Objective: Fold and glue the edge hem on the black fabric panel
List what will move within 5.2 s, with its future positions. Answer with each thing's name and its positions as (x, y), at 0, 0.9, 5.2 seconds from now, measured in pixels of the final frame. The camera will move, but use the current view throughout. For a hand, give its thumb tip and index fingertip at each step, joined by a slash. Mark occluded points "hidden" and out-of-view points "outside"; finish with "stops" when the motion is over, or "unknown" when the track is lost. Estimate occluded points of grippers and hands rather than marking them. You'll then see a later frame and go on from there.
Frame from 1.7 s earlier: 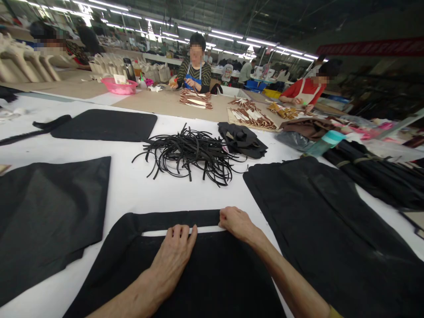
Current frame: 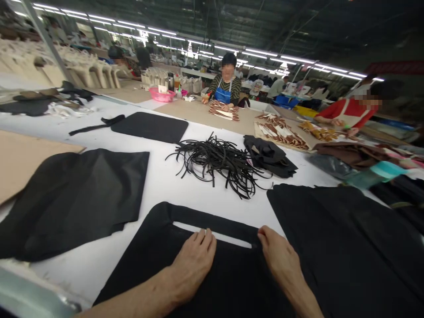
black fabric panel with slot: (202, 278) (185, 264) (378, 281)
left hand: (200, 272)/(215, 238) (166, 254)/(181, 237) outside/(339, 290)
right hand: (260, 234)/(258, 241) (176, 220)/(177, 221) (373, 302)/(370, 286)

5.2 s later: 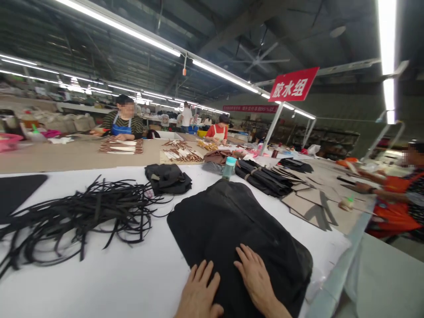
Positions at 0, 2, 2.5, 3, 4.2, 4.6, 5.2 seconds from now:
black fabric panel with slot: (235, 243) (226, 244) stops

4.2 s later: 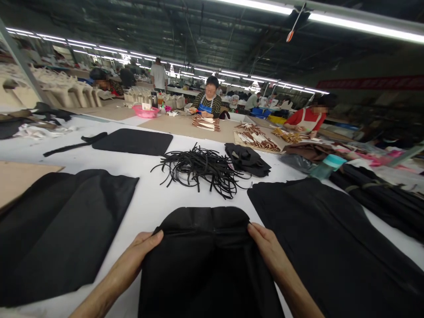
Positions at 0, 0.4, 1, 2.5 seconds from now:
black fabric panel: (207, 269) (198, 266) (201, 274) (194, 285)
left hand: (163, 232)/(162, 240) (142, 228)/(143, 233) (183, 282)/(190, 249) (146, 267)/(154, 258)
right hand: (247, 222)/(248, 236) (265, 229)/(267, 243) (243, 255)/(238, 237) unknown

